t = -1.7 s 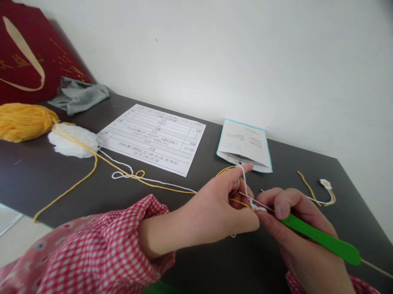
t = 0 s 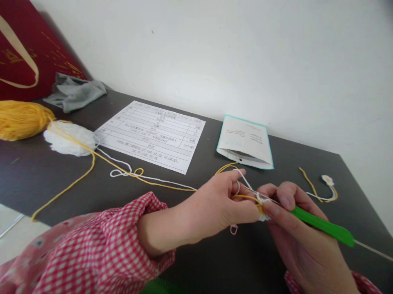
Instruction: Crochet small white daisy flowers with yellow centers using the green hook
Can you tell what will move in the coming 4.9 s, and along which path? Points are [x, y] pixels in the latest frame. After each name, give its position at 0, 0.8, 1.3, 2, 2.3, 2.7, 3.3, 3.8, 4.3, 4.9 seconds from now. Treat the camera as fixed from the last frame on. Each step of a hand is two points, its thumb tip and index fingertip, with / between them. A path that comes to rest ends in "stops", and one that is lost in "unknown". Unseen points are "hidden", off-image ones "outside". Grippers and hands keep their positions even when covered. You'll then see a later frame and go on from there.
green crochet hook: [322, 225] [313, 217] [321, 228] [321, 220] [330, 232] [322, 222] [321, 224] [321, 221] [322, 223] [321, 219]
white and yellow crochet daisy in progress: [263, 210] [261, 205] [261, 202] [263, 198] [264, 204] [264, 207] [263, 203] [263, 206] [261, 201] [263, 205]
left hand: [274, 214]/[259, 177] [261, 204]/[246, 157] [256, 204]/[253, 155] [269, 204]/[254, 155] [260, 205]/[249, 153] [264, 201]/[264, 168] [265, 201]/[265, 183] [257, 191]/[262, 188] [274, 208]/[258, 196] [275, 213]/[250, 158]
right hand: [264, 201]/[287, 210] [262, 196]/[282, 203] [261, 201]/[289, 213] [269, 198]/[291, 207] [264, 201]/[290, 214] [270, 197]/[293, 210] [266, 198]/[291, 211] [270, 198]/[292, 210] [269, 197]/[293, 210] [268, 199]/[290, 208]

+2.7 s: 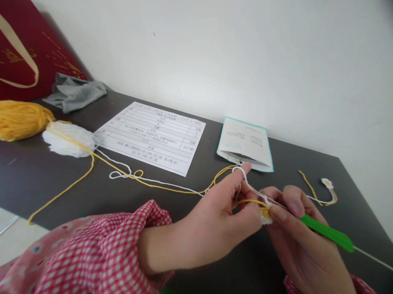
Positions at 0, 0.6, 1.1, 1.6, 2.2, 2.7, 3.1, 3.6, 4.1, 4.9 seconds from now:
green crochet hook: [324, 231] [324, 233] [323, 229] [325, 232] [323, 227] [335, 232] [335, 248] [332, 231] [329, 229] [338, 241]
left hand: [265, 208]/[265, 172] [266, 207]/[267, 188] [258, 197]/[263, 194] [276, 214]/[260, 202] [277, 220]/[251, 162] [280, 217]/[249, 165] [276, 220]/[246, 164] [281, 225]/[257, 170] [281, 223]/[253, 166] [266, 221]/[252, 164]
right hand: [271, 203]/[294, 216] [267, 204]/[292, 218] [271, 204]/[294, 217] [270, 204]/[295, 217] [270, 206]/[291, 215] [270, 204]/[295, 217] [262, 206]/[289, 224] [271, 207]/[293, 216] [275, 207]/[292, 215] [271, 208]/[296, 222]

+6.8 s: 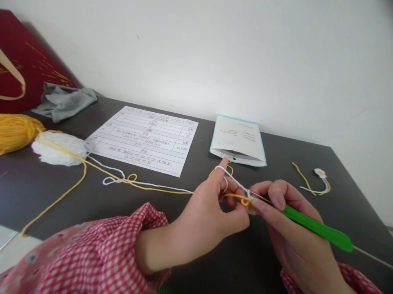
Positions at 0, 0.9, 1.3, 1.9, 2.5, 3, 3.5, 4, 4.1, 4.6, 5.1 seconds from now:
green crochet hook: [314, 226] [319, 221] [317, 225] [320, 229] [325, 240] [317, 221] [318, 219] [319, 226] [320, 228] stops
left hand: [250, 209]/[232, 159] [266, 210]/[237, 162] [260, 211]/[231, 161] [263, 205]/[236, 161] [253, 216]/[236, 152] [257, 220]/[243, 156] [260, 217]/[243, 154] [259, 213]/[238, 158] [260, 212]/[239, 160] [257, 198]/[236, 160] [265, 198]/[233, 156]

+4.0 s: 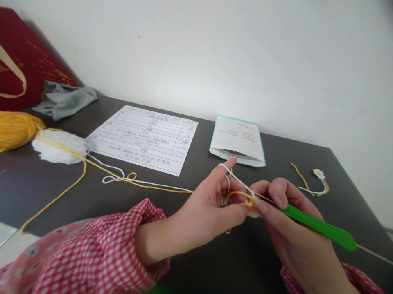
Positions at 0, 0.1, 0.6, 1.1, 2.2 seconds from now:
left hand: [257, 212]/[237, 158] [258, 211]/[238, 159] [255, 197]/[235, 160] [263, 197]/[232, 156] [248, 193]/[231, 151]
right hand: [254, 199]/[279, 211] [251, 199]/[277, 211] [252, 198]/[279, 210] [251, 198]/[278, 209] [247, 197]/[271, 207]

